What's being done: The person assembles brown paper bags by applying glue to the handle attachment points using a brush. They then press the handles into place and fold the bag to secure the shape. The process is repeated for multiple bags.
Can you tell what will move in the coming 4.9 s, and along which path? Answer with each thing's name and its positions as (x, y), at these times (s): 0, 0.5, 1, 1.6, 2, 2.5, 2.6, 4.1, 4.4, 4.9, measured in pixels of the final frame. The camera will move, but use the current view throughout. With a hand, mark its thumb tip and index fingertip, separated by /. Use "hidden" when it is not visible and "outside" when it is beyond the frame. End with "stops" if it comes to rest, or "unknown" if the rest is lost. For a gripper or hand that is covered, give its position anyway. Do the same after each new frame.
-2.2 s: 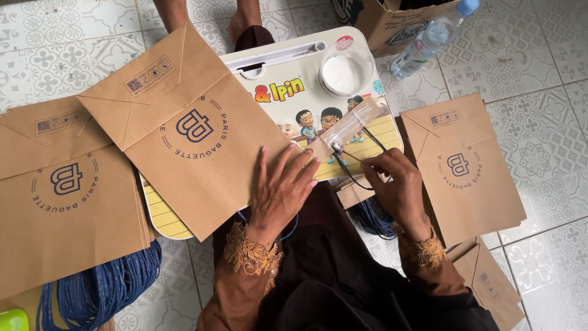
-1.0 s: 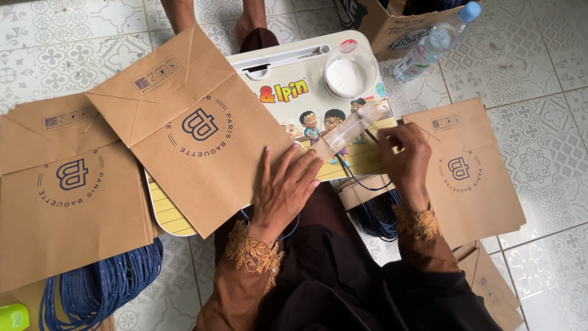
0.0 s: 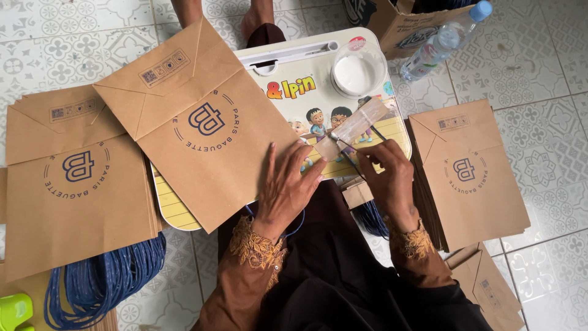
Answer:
thin glue brush: (347, 145) (339, 158) (352, 151) (340, 150) (341, 146) (340, 154) (341, 157) (358, 143) (355, 141) (371, 139)
right hand: (358, 156)/(359, 153) (354, 168)/(352, 164) (367, 160)/(367, 156) (355, 159)/(354, 158) (355, 152)/(354, 153) (358, 160)/(355, 161) (356, 164)/(354, 165) (373, 152)/(372, 151) (369, 150)/(368, 147) (383, 149)/(385, 147)

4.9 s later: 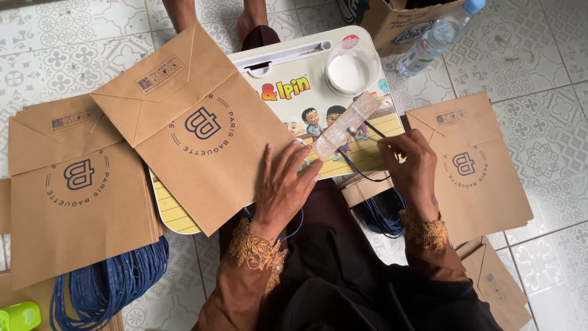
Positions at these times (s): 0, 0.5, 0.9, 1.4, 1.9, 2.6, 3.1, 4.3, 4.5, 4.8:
brown Paris Baguette paper bag: (198, 127) (199, 127) (199, 127) (199, 127) (198, 128) (192, 131) (184, 132) (188, 125) stops
blue cord handle with paper strip: (348, 128) (347, 129) (347, 130) (347, 129) (349, 130) (356, 131) (332, 200) (266, 211) stops
thin glue brush: (367, 136) (381, 119) (378, 110) (379, 115) (378, 81) (369, 83) stops
left hand: (318, 174)/(319, 163) (318, 174)/(320, 164) (317, 174)/(319, 164) (317, 174)/(320, 164) (321, 177)/(321, 163) (242, 212)/(230, 184) (217, 200)/(214, 181) (228, 201)/(225, 181) stops
right hand: (379, 147)/(381, 144) (394, 132)/(394, 128) (390, 122)/(391, 118) (391, 128)/(392, 124) (393, 96)/(393, 92) (387, 143)/(387, 142) (363, 211)/(363, 210) (283, 189)/(285, 187) stops

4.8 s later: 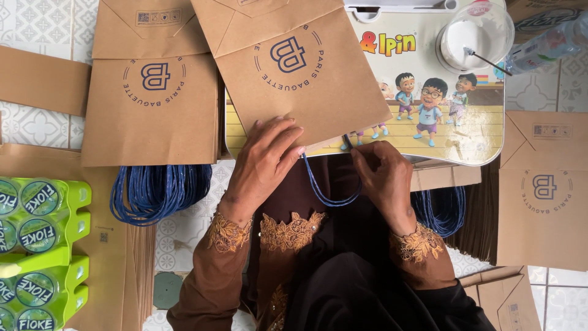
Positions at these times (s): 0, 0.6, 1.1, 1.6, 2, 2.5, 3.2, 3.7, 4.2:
blue cord handle with paper strip: (331, 169) (332, 168) (333, 168) (333, 170) (333, 173) (324, 116) (311, 100) stops
left hand: (305, 149)/(304, 129) (308, 151)/(303, 132) (309, 152)/(302, 135) (307, 155)/(304, 135) (300, 163)/(314, 150) (292, 142)/(304, 126) (279, 120)/(280, 121) stops
right hand: (355, 153)/(357, 150) (356, 154)/(357, 152) (356, 153)/(357, 151) (336, 147)/(336, 120) (325, 159)/(315, 125) (344, 109)/(338, 107) (339, 97)/(335, 87) (341, 101)/(339, 89) (340, 102)/(340, 92)

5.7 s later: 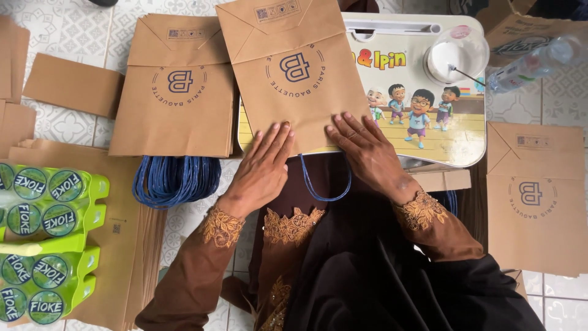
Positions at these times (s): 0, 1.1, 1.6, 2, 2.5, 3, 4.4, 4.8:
brown Paris Baguette paper bag: (293, 68) (296, 64) (297, 69) (298, 65) (308, 93) (278, 83) (184, 93) (184, 93)
blue cord handle with paper strip: (324, 170) (325, 172) (324, 180) (322, 184) (323, 193) (286, 194) hidden hidden
left hand: (285, 165)/(293, 136) (295, 166)/(309, 126) (303, 147)/(317, 119) (292, 168)/(315, 123) (253, 178)/(251, 166) (213, 162)/(211, 150) (320, 132)/(336, 115) (515, 237)/(499, 209)
right hand: (346, 146)/(327, 129) (317, 145)/(315, 113) (317, 141)/(318, 110) (315, 145)/(319, 115) (391, 153)/(391, 150) (343, 151)/(351, 126) (411, 157)/(426, 132) (573, 234)/outside

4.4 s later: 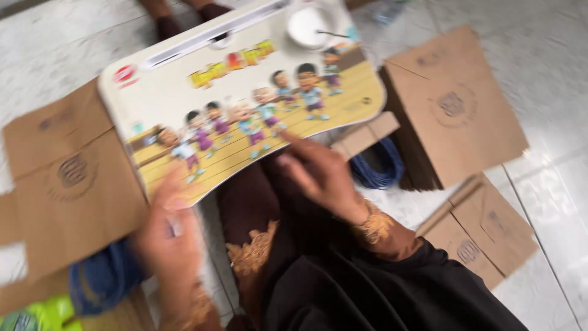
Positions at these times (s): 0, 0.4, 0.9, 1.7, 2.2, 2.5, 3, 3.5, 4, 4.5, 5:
brown Paris Baguette paper bag: (455, 106) (433, 105) (432, 108) (494, 77) (342, 33) (168, 114) (168, 126) stops
blue cord handle with paper strip: hidden (355, 144) (355, 144) (355, 144) (355, 144) (355, 144) (355, 144) (355, 144) (358, 143) (358, 142) (369, 132)
left hand: (175, 197)/(181, 173) (429, 166)/(409, 145) (429, 169)/(405, 148) (434, 165)/(433, 126) (296, 176)/(272, 150) (160, 206)/(122, 195) (193, 194)/(173, 177) (338, 171)/(330, 139) (339, 163)/(332, 137) (344, 160)/(337, 137) (345, 159)/(332, 128)
right hand: (284, 162)/(283, 135) (481, 129)/(501, 116) (485, 125)/(504, 116) (542, 132)/(553, 133) (433, 89)/(446, 85) (243, 131)/(241, 105) (248, 148)/(240, 125) (371, 155)/(378, 142) (376, 153)/(378, 148) (372, 150)/(377, 145) (406, 143)/(410, 133)

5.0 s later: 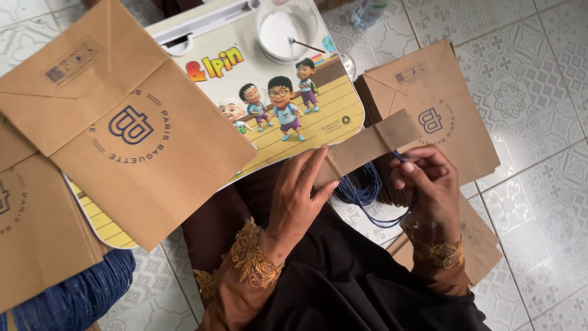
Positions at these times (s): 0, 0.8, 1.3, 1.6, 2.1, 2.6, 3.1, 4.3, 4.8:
blue cord handle with paper strip: (366, 150) (278, 112) (280, 109) stops
thin glue brush: (308, 46) (308, 46) (307, 42) (295, 54) (295, 54) (311, 49) (323, 96) (294, 139) (297, 125)
left hand: (339, 179)/(326, 145) (263, 150)/(242, 123) (264, 149)/(238, 126) (272, 147)/(246, 126) stops
right hand: (405, 164)/(409, 152) (339, 96)/(338, 79) (323, 49)/(320, 43) (313, 58)/(311, 56) (314, 52)/(316, 62) (339, 58)/(334, 58) (342, 108)/(337, 106) (308, 150)/(306, 148) (312, 135)/(309, 132)

